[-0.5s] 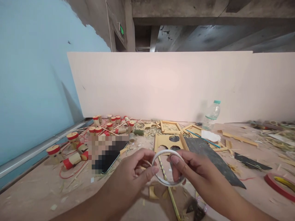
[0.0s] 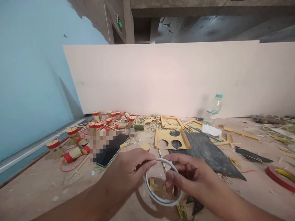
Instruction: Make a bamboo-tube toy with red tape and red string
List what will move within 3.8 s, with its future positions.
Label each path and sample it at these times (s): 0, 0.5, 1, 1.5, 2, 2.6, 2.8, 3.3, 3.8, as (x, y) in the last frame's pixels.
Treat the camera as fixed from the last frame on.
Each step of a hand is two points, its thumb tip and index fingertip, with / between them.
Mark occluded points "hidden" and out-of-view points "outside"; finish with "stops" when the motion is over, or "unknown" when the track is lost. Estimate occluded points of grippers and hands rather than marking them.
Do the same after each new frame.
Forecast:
white double-sided tape roll: (163, 182) (167, 182) (163, 164) (165, 170) (163, 159) (169, 169) (162, 174) (181, 189) (183, 197)
left hand: (155, 160)/(158, 165) (148, 153)/(146, 167) (152, 156)/(150, 159) (153, 166)/(160, 169) (155, 164)/(154, 157) (162, 174)/(160, 162) (166, 182)/(164, 171) (162, 173)/(163, 177) (155, 172)/(157, 178)
right hand: (164, 172)/(157, 168) (165, 163)/(162, 170) (165, 177)/(162, 175) (170, 174)/(162, 168) (174, 164)/(172, 166) (165, 204)/(163, 185) (179, 172)/(172, 156) (170, 164)/(170, 175) (166, 167)/(167, 177)

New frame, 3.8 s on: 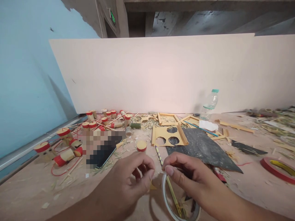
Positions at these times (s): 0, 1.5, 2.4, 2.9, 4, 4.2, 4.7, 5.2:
white double-sided tape roll: (181, 196) (183, 200) (183, 201) (182, 200) (186, 166) (190, 156) (188, 155) (188, 155)
small piece of white tape: hidden hidden hidden hidden (156, 187) (157, 189) (161, 194) (169, 152)
left hand: (152, 171)/(154, 178) (157, 181)/(158, 183) (158, 179)/(158, 182) (156, 180)/(158, 191) (150, 171)/(146, 173) (153, 172)/(149, 178) (158, 179)/(147, 187) (155, 174)/(158, 183)
right hand: (163, 166)/(165, 176) (163, 182)/(161, 183) (161, 179)/(163, 186) (161, 182)/(165, 189) (178, 145)/(183, 154) (179, 146)/(182, 148) (162, 195)/(161, 195) (169, 150)/(172, 154)

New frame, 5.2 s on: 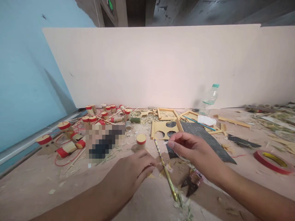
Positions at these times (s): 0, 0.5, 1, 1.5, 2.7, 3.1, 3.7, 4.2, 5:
small piece of white tape: (168, 144) (168, 144) (169, 143) (162, 153) (162, 160) stops
left hand: (154, 165)/(156, 173) (157, 178)/(159, 176) (158, 159)/(157, 163) (164, 159)/(155, 160) (166, 158)/(160, 166) (164, 159)/(161, 165) stops
right hand: (167, 142)/(170, 146) (166, 144)/(168, 147) (167, 141)/(168, 146) (165, 150)/(166, 156) (162, 159)/(167, 163) (162, 159)/(166, 162) (163, 160)/(168, 163) (160, 165)/(165, 159) (163, 159)/(167, 165)

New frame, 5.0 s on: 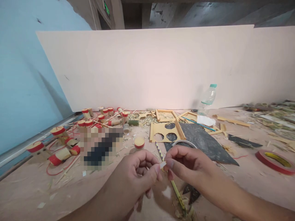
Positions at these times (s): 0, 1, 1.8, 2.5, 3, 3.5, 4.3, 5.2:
pink thread snips: (192, 193) (192, 193) (192, 193) (202, 186) (205, 189) (206, 165) (176, 153) (178, 154)
small piece of white tape: (163, 165) (162, 164) (159, 160) (163, 168) (163, 171) (163, 168) (164, 167) (158, 159)
left hand: (163, 166)/(160, 172) (161, 163)/(158, 169) (160, 159)/(158, 162) (164, 171)/(167, 163) (170, 173)/(169, 169) (168, 168)/(165, 162) (168, 170)/(163, 164) (166, 161)/(159, 160)

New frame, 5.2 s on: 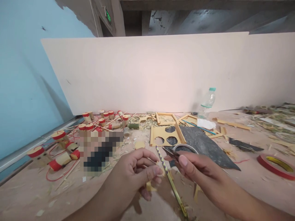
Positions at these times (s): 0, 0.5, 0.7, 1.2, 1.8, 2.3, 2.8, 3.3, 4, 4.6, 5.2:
pink thread snips: (179, 160) (183, 165) (182, 167) (180, 174) (180, 175) (180, 175) (185, 149) (182, 168) (183, 172) (182, 169) (192, 141)
small piece of white tape: (159, 164) (159, 164) (160, 165) (161, 167) (162, 168) (162, 169) (162, 167) (166, 177) (167, 179) (167, 177) (161, 194)
left hand: (167, 166)/(160, 165) (165, 166)/(159, 164) (166, 166)/(159, 163) (167, 168)/(160, 164) (170, 170)/(163, 167) (168, 171)/(163, 166) (170, 170)/(162, 167) (173, 178)/(167, 185) (172, 179)/(166, 188) (167, 174)/(164, 183) (161, 187)/(159, 192)
right hand: (174, 156)/(170, 171) (173, 172)/(173, 177) (177, 169)/(170, 168) (169, 182)/(173, 188) (169, 179)/(175, 195) (171, 177)/(175, 195) (182, 150)/(186, 165) (161, 184)/(170, 178) (163, 179)/(174, 185) (163, 178)/(173, 183) (178, 139)/(187, 151)

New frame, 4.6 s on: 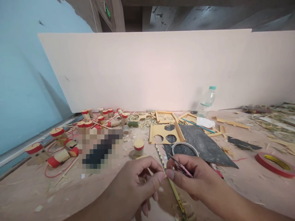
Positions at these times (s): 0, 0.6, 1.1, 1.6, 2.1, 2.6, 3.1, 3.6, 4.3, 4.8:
pink thread snips: (180, 166) (190, 138) (184, 142) (190, 124) hidden hidden hidden (191, 133) hidden hidden
small piece of white tape: (165, 174) (158, 190) (157, 193) stops
left hand: (165, 171)/(162, 180) (159, 184)/(157, 189) (152, 174)/(151, 180) (154, 172)/(156, 181) (158, 173)/(161, 177) (159, 173)/(160, 178) (147, 165)/(148, 173) (174, 145)/(171, 139) unknown
right hand: (161, 175)/(171, 180) (177, 137)/(185, 149) (173, 141)/(182, 153) (188, 122)/(184, 135) (188, 130)/(194, 140) (188, 131)/(192, 139) (190, 132)/(192, 139) (188, 135)/(194, 144) (187, 137)/(193, 143) (187, 137)/(190, 138)

